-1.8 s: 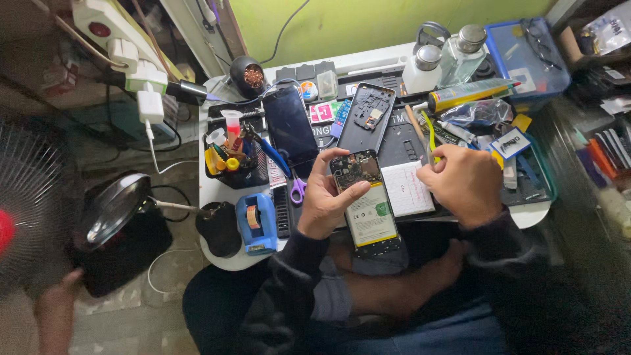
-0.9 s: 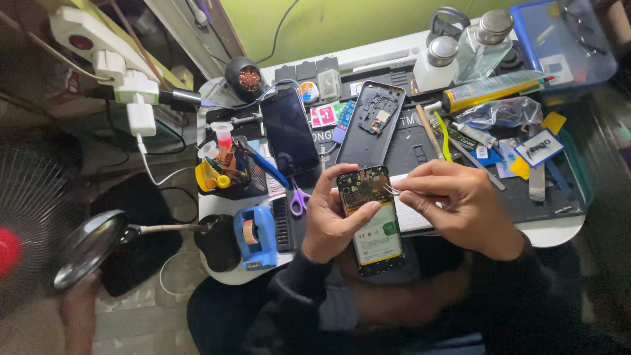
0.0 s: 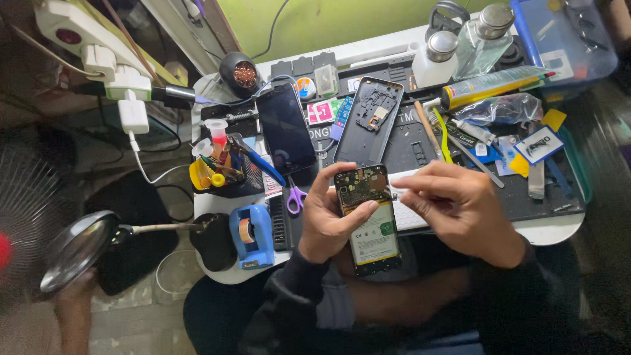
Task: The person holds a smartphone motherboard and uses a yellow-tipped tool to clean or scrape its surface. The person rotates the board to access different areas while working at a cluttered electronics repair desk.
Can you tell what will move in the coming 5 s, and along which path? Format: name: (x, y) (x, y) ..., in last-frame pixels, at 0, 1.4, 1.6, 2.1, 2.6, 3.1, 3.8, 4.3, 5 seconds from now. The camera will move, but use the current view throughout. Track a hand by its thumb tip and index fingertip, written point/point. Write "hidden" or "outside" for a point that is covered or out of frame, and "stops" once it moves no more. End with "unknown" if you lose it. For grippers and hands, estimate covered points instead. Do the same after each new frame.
curved metal tweezers: (397, 191) (394, 198) (394, 196) (390, 194) (401, 205) (401, 206) (387, 202) (404, 201) (444, 162)
right hand: (403, 192)/(393, 186) (403, 202)/(408, 203) (402, 201)/(406, 200) (398, 194)/(402, 191) (398, 206)/(395, 206) (396, 207)/(390, 206) (391, 201)/(389, 203) (393, 201)/(392, 199) (422, 160)/(430, 137)

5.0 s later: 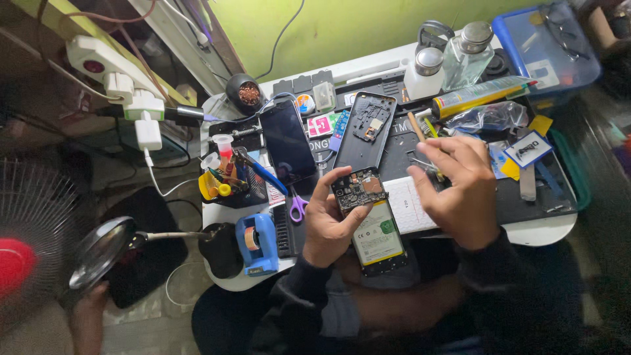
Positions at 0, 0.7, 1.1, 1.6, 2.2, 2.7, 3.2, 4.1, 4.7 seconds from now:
smartphone motherboard: (358, 189) (353, 193) (359, 180) (361, 195) (393, 157) (347, 204) stops
curved metal tweezers: (426, 166) (435, 194) stops
left hand: (373, 208)/(351, 167) (363, 200)/(343, 158) (364, 196)/(341, 159) (340, 189)/(359, 174) (358, 194)/(364, 182) (339, 206)/(357, 190) (344, 195)/(358, 201) (350, 199)/(356, 203) (363, 199)/(357, 205)
right hand: (412, 166)/(419, 144) (376, 199)/(366, 195) (387, 186)/(389, 176) (372, 201)/(375, 189) (393, 176)/(397, 178) (364, 209)/(362, 207) (387, 199)/(379, 190) (375, 204)/(372, 197) (374, 199)/(378, 201)

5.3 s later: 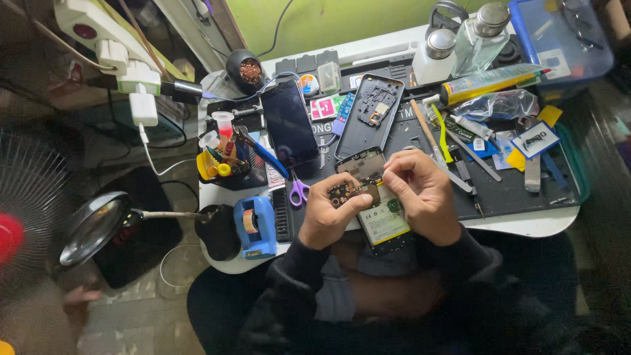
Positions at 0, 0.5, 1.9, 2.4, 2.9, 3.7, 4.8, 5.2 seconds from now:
opened smartphone body with battery: (378, 206) (378, 206) (378, 206) (378, 206) (378, 206) (378, 206) (378, 206) (374, 173)
smartphone motherboard: (353, 193) (353, 194) (352, 194) (352, 194) (354, 194) (354, 197) (371, 183) (407, 200)
curved metal tweezers: (453, 177) (424, 155) (418, 169) (392, 186) (391, 186) (394, 184) (416, 186) (446, 172)
left hand: (371, 194)/(361, 197) (368, 196)/(356, 199) (370, 193)/(362, 198) (369, 194)/(361, 198) (371, 194)/(361, 199) (373, 198)/(363, 201) (367, 185)/(369, 180) (350, 188)/(345, 143)
right hand: (385, 172)/(387, 174) (436, 159)/(435, 143) (407, 170)/(408, 166) (390, 188)/(382, 186) (389, 189)/(382, 188) (389, 190)/(388, 183) (383, 183)/(381, 186) (420, 181)/(416, 189)

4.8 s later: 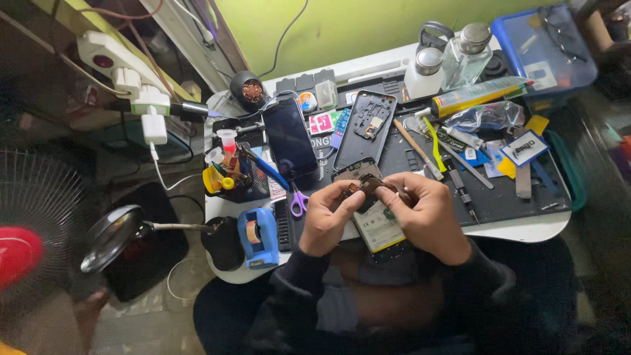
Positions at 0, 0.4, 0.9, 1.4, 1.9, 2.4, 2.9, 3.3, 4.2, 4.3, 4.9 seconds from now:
opened smartphone body with battery: (376, 215) (368, 180) (373, 176) (378, 186) (374, 181) stops
smartphone motherboard: (367, 191) (402, 206) (401, 201) (409, 205) (402, 198) (347, 188) (348, 191) (349, 193) (343, 194) (345, 194) (361, 195)
curved metal tweezers: (406, 192) (429, 174) (429, 174) (440, 183) (441, 175) (437, 159) (424, 162) (443, 185) stops
left hand: (363, 193)/(366, 188) (348, 196)/(342, 154) (357, 194)/(365, 161) (376, 209)/(366, 179) (370, 214)/(361, 185) (349, 189)/(341, 174) (352, 197)/(344, 176) (353, 200)/(344, 173) (344, 201)/(339, 173) (347, 202)/(341, 173) (361, 214)/(350, 171)
right hand: (378, 191)/(377, 194) (413, 188)/(409, 195) (417, 186)/(413, 191) (423, 191)/(416, 190) (421, 187)/(418, 185) (443, 179)/(439, 158) (431, 180)/(429, 171) (376, 209)/(375, 183) (374, 204)/(374, 160) (375, 206)/(372, 166) (369, 209)/(372, 173)

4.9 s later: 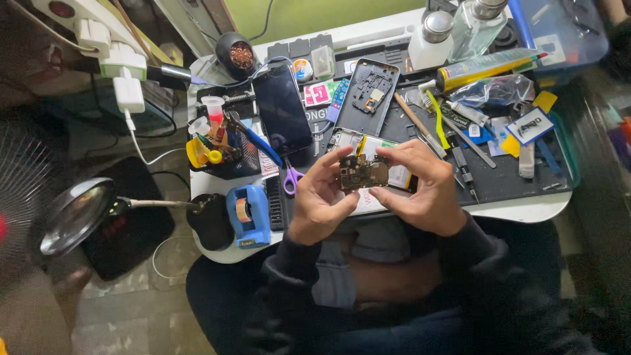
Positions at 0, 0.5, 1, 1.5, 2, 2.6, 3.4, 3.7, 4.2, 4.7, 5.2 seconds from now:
smartphone motherboard: (363, 173) (366, 177) (372, 180) (370, 183) (371, 179) (365, 176) (365, 175) (365, 175) (368, 174) (367, 175) (363, 180)
left hand: (362, 193)/(352, 147) (368, 195)/(360, 154) (368, 186)/(369, 175) (369, 185)/(369, 180) (369, 184)/(368, 178) (364, 185)/(362, 162) (361, 181)/(354, 158) (364, 182)/(355, 152) (365, 193)/(355, 149) (364, 191)/(356, 147) (352, 179)/(352, 158)
right hand: (372, 187)/(377, 149) (377, 182)/(378, 148) (375, 181)/(373, 156) (374, 182)/(371, 162) (376, 180)/(372, 164) (378, 178)/(372, 168) (366, 196)/(369, 157) (366, 191)/(371, 153) (369, 192)/(374, 152) (369, 193)/(376, 154) (365, 194)/(370, 161)

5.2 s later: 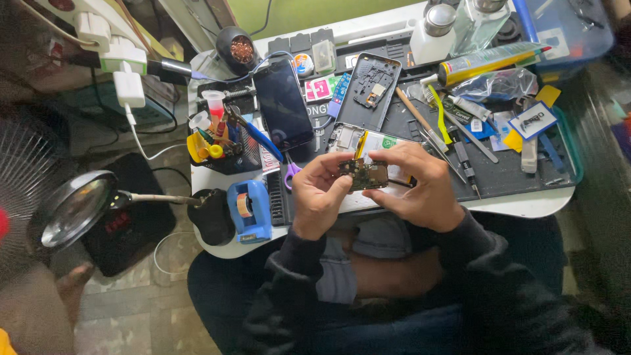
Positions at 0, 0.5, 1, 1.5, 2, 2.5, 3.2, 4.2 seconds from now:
left hand: (353, 174)/(352, 153) (353, 175)/(352, 155) (368, 190)/(355, 144) (370, 188)/(354, 146) (370, 187)/(350, 145) (376, 188)/(352, 149) (393, 199)/(366, 160) (366, 184)/(349, 141)
right hand: (365, 188)/(371, 155) (366, 187)/(368, 157) (365, 188)/(373, 148) (368, 184)/(381, 139) (368, 182)/(378, 141) (365, 184)/(371, 144) (364, 203)/(370, 153) (370, 182)/(383, 139)

